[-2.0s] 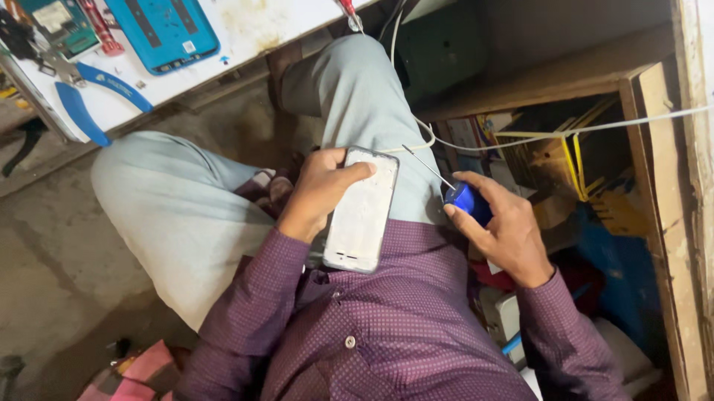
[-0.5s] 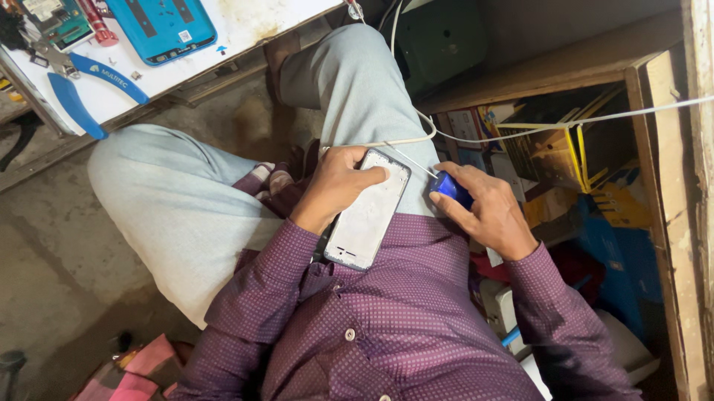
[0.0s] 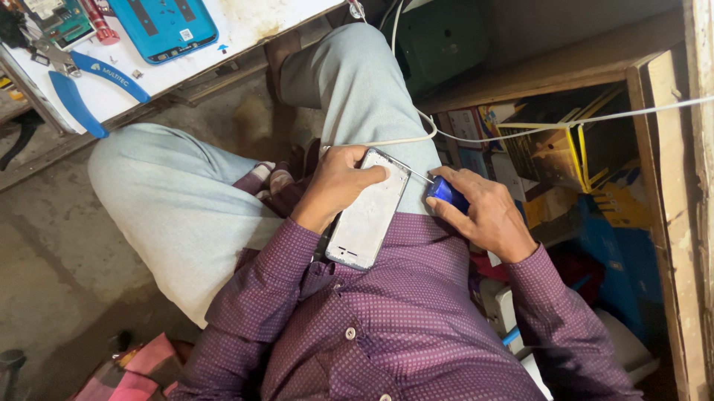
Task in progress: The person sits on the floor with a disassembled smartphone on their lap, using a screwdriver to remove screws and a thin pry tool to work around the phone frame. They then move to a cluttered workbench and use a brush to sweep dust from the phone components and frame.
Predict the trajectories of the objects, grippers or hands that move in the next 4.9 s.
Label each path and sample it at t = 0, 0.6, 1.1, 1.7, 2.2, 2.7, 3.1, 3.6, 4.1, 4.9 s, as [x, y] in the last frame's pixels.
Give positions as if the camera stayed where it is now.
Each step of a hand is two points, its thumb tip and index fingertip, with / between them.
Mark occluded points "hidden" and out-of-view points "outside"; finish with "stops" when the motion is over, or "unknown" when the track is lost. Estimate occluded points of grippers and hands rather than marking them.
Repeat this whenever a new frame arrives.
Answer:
silver smartphone frame: [367, 211] [368, 209] [369, 209] [367, 208] [368, 209] [368, 209] [371, 168] [359, 173] [369, 164] [379, 149]
blue-handled tool with thin metal shaft: [447, 195] [447, 198] [446, 198] [456, 173] [450, 180] [455, 176] [450, 195] [404, 221] [393, 222] [436, 193]
left hand: [385, 172]/[382, 169] [384, 171]/[383, 168] [385, 171]/[382, 170] [384, 171]/[378, 168] [385, 173]/[384, 167] [385, 182]/[385, 166] [367, 147]/[365, 131] [322, 126]/[336, 139] [324, 130]/[343, 137] [345, 134]/[348, 124]
right hand: [431, 203]/[435, 170] [431, 206]/[436, 175] [429, 206]/[435, 174] [440, 186]/[444, 146] [439, 191]/[438, 152] [441, 187]/[445, 148] [439, 202]/[437, 170] [390, 228]/[398, 192] [378, 231]/[385, 193] [407, 205]/[424, 167]

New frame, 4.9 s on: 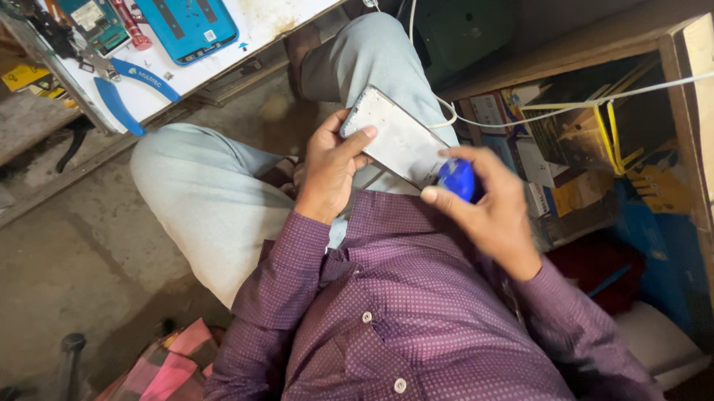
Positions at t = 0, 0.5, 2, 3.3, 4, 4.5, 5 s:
silver smartphone frame: [398, 138] [422, 171] [388, 195] stops
blue-handled tool with thin metal shaft: [457, 180] [474, 112] [491, 183] [490, 176] [490, 166] [484, 166] [505, 151]
left hand: [364, 125]/[368, 115] [417, 153]/[422, 107] [409, 178]/[416, 163] [409, 179]/[414, 164] [407, 179]/[415, 166] stops
right hand: [428, 193]/[444, 155] [435, 141]/[450, 98] [476, 193]/[473, 154] [473, 187]/[472, 149] [479, 181]/[476, 140] [473, 182]/[468, 143] [485, 166]/[473, 131]

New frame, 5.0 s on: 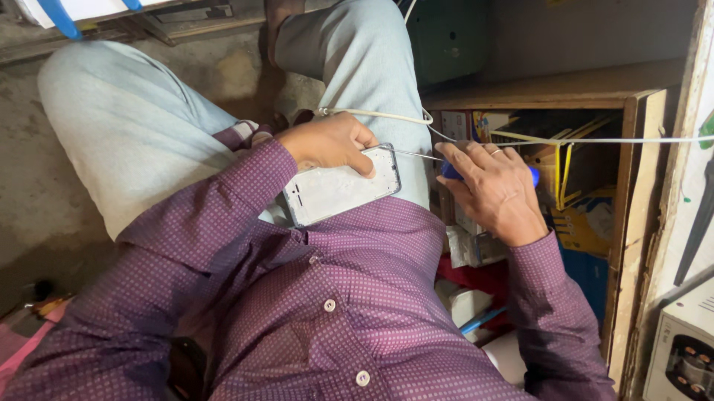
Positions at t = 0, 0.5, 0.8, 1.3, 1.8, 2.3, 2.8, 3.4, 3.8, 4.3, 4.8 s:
silver smartphone frame: [343, 187] [336, 181] [333, 185] [328, 194] [320, 195] [324, 192] [328, 189] [338, 168] [353, 184] [361, 191] [366, 161]
blue-handled tool with thin metal shaft: [466, 169] [500, 134] [493, 137] [480, 151] [485, 148] [478, 143] [473, 142] [473, 157] [435, 156] [439, 169] [442, 170]
left hand: [372, 178]/[383, 168] [366, 175]/[379, 166] [360, 180]/[373, 173] [357, 189]/[373, 181] [349, 190]/[363, 183] [350, 186]/[365, 178] [356, 182]/[369, 174] [367, 151]/[376, 137] [387, 173]/[393, 147] [387, 163]/[390, 152] [302, 117]/[367, 128]
right hand: [445, 179]/[443, 144] [463, 154]/[451, 120] [459, 158]/[445, 121] [446, 173]/[434, 132] [448, 171]/[436, 131] [443, 167]/[433, 128] [437, 166]/[427, 127] [435, 156]/[453, 107] [400, 164]/[401, 122] [411, 175]/[414, 142] [422, 156]/[430, 128]

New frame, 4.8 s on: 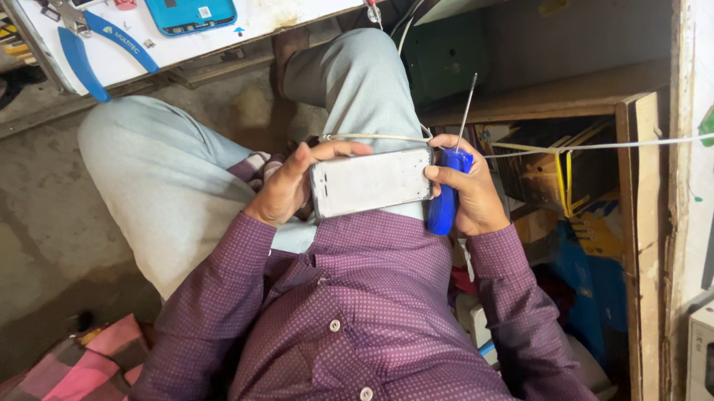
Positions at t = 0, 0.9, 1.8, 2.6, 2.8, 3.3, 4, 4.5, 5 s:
silver smartphone frame: [371, 182] [354, 147] stops
blue-handled tool with thin metal shaft: [448, 184] [450, 224] [450, 202] [430, 167] [426, 163] [447, 195] [430, 170] [403, 143] [426, 171]
left hand: [306, 146]/[369, 150] [351, 127]/[361, 120] [358, 124]/[372, 118] [362, 124]/[373, 116] [362, 124]/[374, 116] [361, 124]/[374, 117] [356, 122]/[366, 108] [370, 123]/[381, 108] [364, 124]/[372, 111]
right hand: [427, 172]/[433, 144] [457, 192]/[441, 186] [438, 204]/[440, 178] [417, 171]/[419, 140] [413, 165]/[416, 134] [433, 197]/[436, 170] [418, 175]/[421, 147] [373, 142]/[377, 106] [410, 177]/[413, 147]

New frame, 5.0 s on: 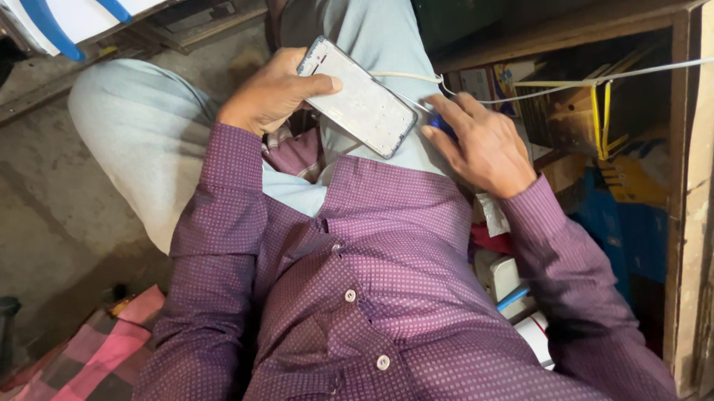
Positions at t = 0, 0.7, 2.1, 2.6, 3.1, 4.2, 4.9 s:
silver smartphone frame: [356, 97] [355, 98] [353, 106] [370, 109] [398, 69] [369, 127] [370, 129]
blue-handled tool with thin metal shaft: [441, 121] [436, 118] [426, 116] [449, 135] [431, 154] [465, 180] [457, 172]
left hand: [369, 70]/[378, 55] [366, 69]/[374, 56] [362, 86]/[363, 76] outside/[382, 28] [399, 103]/[398, 81] [356, 130]/[341, 127] [357, 133]/[342, 131]
right hand: [423, 130]/[426, 95] [414, 122]/[416, 82] [386, 138]/[379, 85] [409, 148]/[400, 95] [399, 129]/[422, 88] [455, 181]/[458, 148] [448, 174]/[450, 144]

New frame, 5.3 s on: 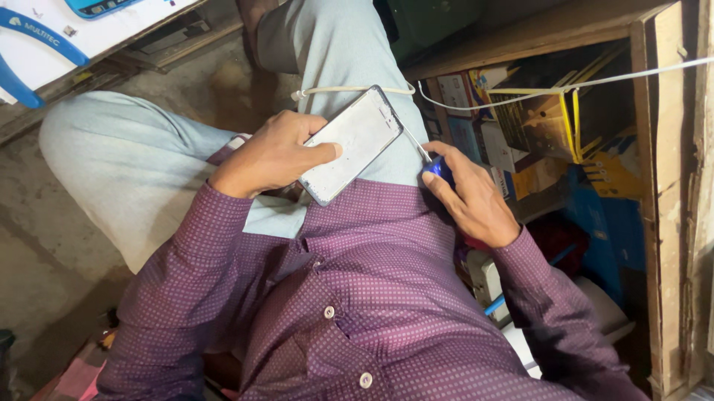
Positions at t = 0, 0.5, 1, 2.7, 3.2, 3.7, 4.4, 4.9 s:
silver smartphone frame: [349, 145] [350, 147] [352, 147] [306, 127] [307, 123] [292, 126] [283, 127] [326, 117]
blue-handled tool with thin metal shaft: [438, 170] [439, 166] [458, 179] hidden outside stops
black-handled brush with yellow band: hidden hidden hidden hidden hidden outside outside [676, 66]
left hand: [336, 150]/[323, 148] [337, 150]/[324, 151] [337, 152]/[332, 151] [295, 139]/[299, 136] [295, 135]/[300, 136] [281, 142]/[287, 144] [273, 143]/[276, 147] [314, 134]/[314, 134]
right hand: [428, 176]/[428, 145] [426, 173]/[427, 142] [444, 155]/[442, 126] unknown

